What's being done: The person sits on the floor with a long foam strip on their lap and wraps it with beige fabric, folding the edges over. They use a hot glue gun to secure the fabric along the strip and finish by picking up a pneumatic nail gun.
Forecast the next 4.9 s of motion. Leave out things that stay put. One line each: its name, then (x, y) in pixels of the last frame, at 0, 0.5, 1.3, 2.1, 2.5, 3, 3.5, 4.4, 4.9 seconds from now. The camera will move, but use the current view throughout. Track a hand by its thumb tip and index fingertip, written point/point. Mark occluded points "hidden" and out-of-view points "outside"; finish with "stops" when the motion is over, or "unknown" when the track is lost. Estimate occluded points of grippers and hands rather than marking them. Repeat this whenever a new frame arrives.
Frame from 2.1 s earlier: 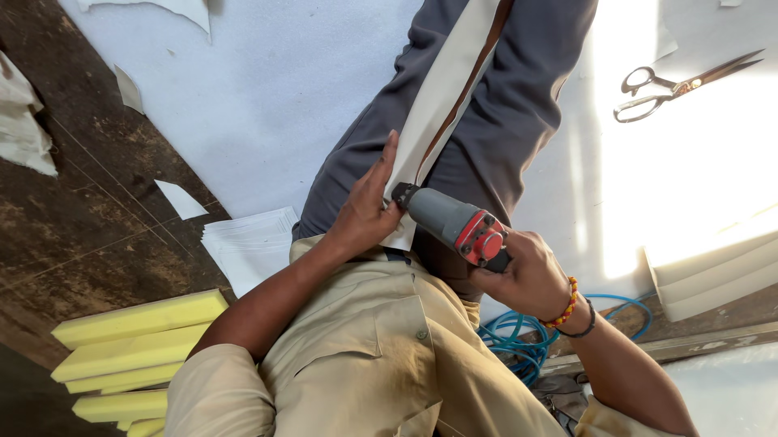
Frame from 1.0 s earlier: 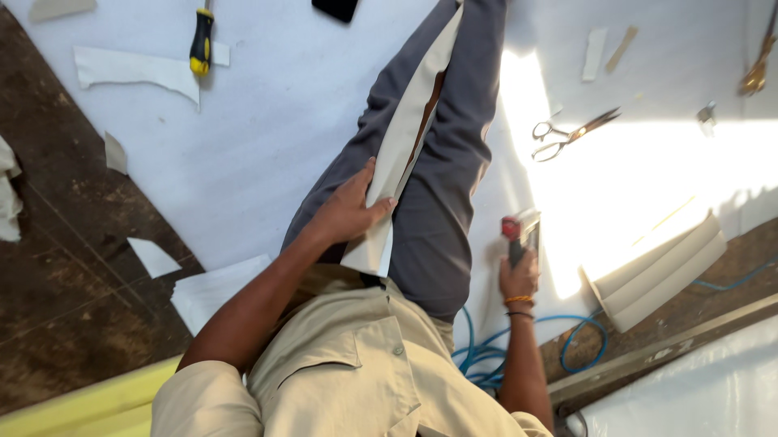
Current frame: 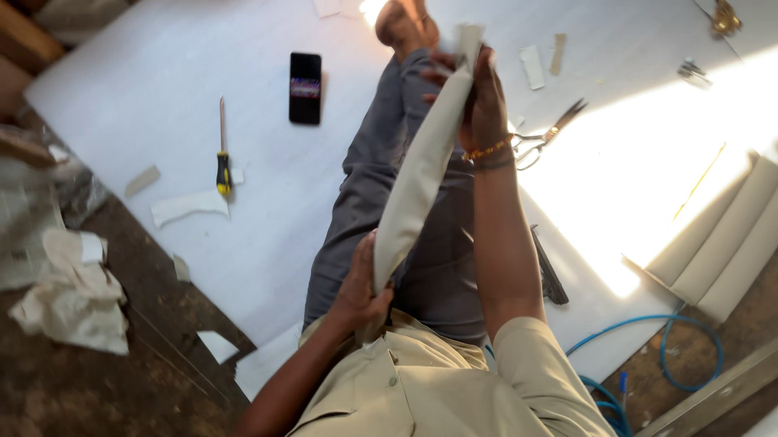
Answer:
beige fabric-wrapped strip: (419, 182) (426, 195) (418, 173) (399, 174) (402, 175) (398, 171) (406, 170) (387, 174) (385, 183)
left hand: (386, 284)/(368, 231) (395, 210)/(408, 167) (420, 121)/(432, 123) (425, 82)/(422, 106) (426, 91)/(424, 114) (403, 86)/(420, 99) (397, 173)/(388, 136) (375, 135)/(387, 118) (386, 127)/(379, 130)
right hand: (485, 59)/(455, 49) (471, 77)/(443, 98) (450, 113)/(426, 124) (426, 121)/(419, 145) (432, 127)/(428, 153) (425, 111)/(405, 121) (428, 133)/(408, 143) (402, 116)/(389, 131) (389, 113)/(390, 138)

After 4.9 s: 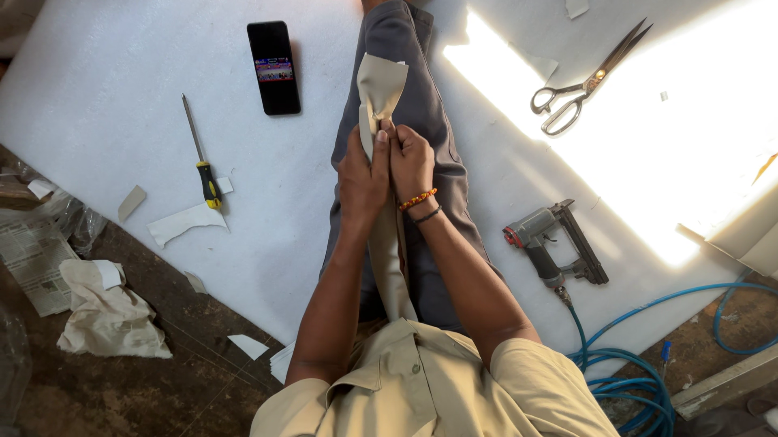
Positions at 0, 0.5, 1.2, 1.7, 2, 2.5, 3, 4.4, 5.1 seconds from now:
beige fabric-wrapped strip: (387, 200) (400, 193) (405, 193) (404, 202) (405, 203) (403, 206) (411, 200) (410, 208) (393, 213)
grey and red pneumatic staple gun: (553, 243) (553, 243) (564, 231) (455, 144) (448, 144) (540, 199) (538, 210) stops
left hand: (380, 132)/(374, 128) (403, 127)/(396, 134) (408, 130)/(395, 124) (409, 138)/(386, 119) (406, 142)/(389, 123) (412, 130)/(391, 107) (399, 159)/(409, 130) (413, 222)/(414, 159) (368, 166)/(398, 142)
right hand: (380, 113)/(387, 142) (462, 145)/(465, 158) (549, 250)/(566, 237) (475, 168)/(473, 145) (467, 163)/(464, 139) (521, 222)/(531, 195) (431, 160)/(422, 164) (428, 168)/(431, 191) (402, 164)/(408, 184)

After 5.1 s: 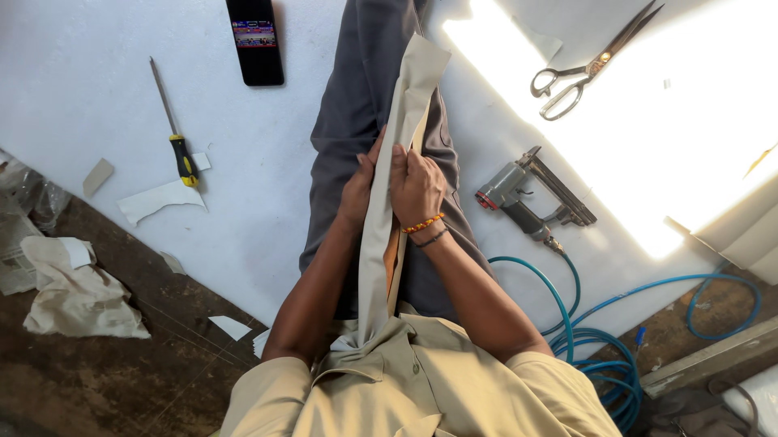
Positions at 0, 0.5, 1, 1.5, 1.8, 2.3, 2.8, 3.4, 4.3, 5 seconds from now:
beige fabric-wrapped strip: (385, 194) (392, 178) (414, 150) (376, 133) (360, 133) (370, 198) (392, 146) (403, 139) (391, 143) (410, 142)
left hand: (361, 144)/(394, 118) (400, 181)/(385, 130) (404, 180)/(396, 112) (352, 128)/(345, 61) (330, 124)/(352, 73) (359, 270)/(347, 243) (371, 107)/(373, 104) (386, 89)/(388, 120) (369, 135)/(388, 141) (385, 124)/(390, 153)
right hand: (397, 142)/(402, 164) (409, 146)/(408, 165) (445, 126)/(417, 131) (398, 87)/(384, 101) (381, 124)/(379, 132) (458, 100)/(393, 81) (395, 109)/(396, 45) (404, 33)/(397, 63) (420, 95)/(403, 75) (439, 87)/(444, 41)

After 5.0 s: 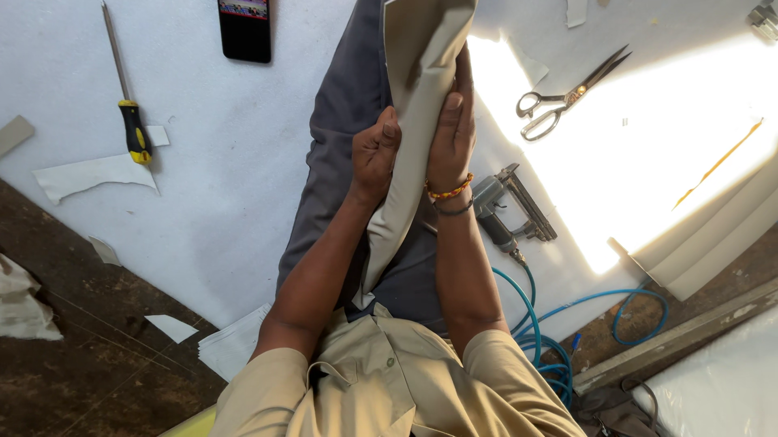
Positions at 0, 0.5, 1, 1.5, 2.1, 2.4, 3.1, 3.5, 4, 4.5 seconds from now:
beige fabric-wrapped strip: (413, 146) (420, 147) (417, 145) (430, 144) (427, 154) (417, 160) (449, 178) (444, 160) (440, 151) (461, 166)
left hand: (391, 123)/(388, 153) (399, 118)/(402, 145) (401, 112)/(395, 139) (413, 122)/(403, 144) (420, 115)/(406, 138) (410, 104)/(393, 131) (452, 126)/(437, 139) (432, 117)/(422, 143) (423, 112)/(411, 145) (458, 117)/(442, 148)
right hand: (455, 95)/(463, 49) (387, 208)/(446, 159) (384, 176)/(444, 101) (405, 170)/(480, 103) (438, 46)/(429, 28) (425, 35)/(412, 40) (489, 70)/(465, 58) (484, 161)/(490, 105) (423, 158)/(498, 106) (473, 221)/(499, 205)

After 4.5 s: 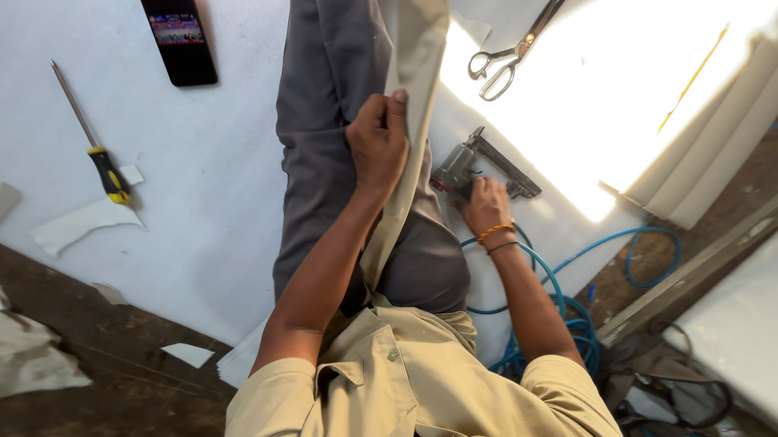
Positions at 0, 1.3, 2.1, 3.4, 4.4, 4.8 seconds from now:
beige fabric-wrapped strip: (413, 140) (418, 130) (370, 126) (370, 154) (356, 164) (358, 162)
grey and red pneumatic staple gun: (483, 170) (447, 124) (492, 180) (505, 181) stops
left hand: (398, 92)/(392, 126) (424, 80)/(412, 111) (355, 113)/(353, 146) (353, 146)/(359, 151) (328, 160)/(351, 163) (338, 172)/(363, 184)
right hand: (451, 194)/(473, 172) (476, 162)/(485, 132) (466, 194)/(481, 182) (347, 52)/(332, 8) (364, 215)/(383, 136) (346, 238)/(390, 146)

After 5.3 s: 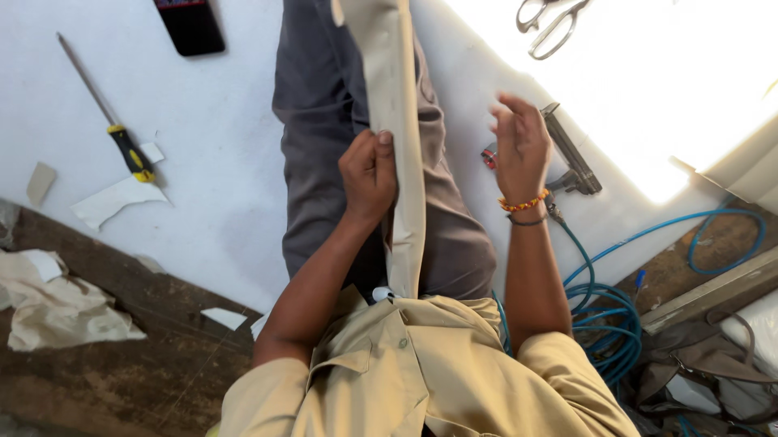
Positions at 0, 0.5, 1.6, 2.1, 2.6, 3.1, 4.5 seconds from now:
beige fabric-wrapped strip: (402, 140) (396, 150) (405, 145) (394, 144) (406, 147) (383, 159) (388, 153)
grey and red pneumatic staple gun: (562, 158) (537, 152) (519, 159) stops
left hand: (385, 134)/(384, 157) (385, 128)/(379, 155) (400, 123)/(393, 151) (381, 145)/(384, 171) (388, 134)/(386, 159) (357, 143)/(360, 172) (365, 129)/(374, 155)
right hand: (501, 116)/(505, 100) (501, 183)/(532, 159) (498, 166)/(505, 151) (415, 77)/(404, 7) (425, 133)/(442, 94) (539, 171)/(539, 123) (393, 209)/(407, 133)

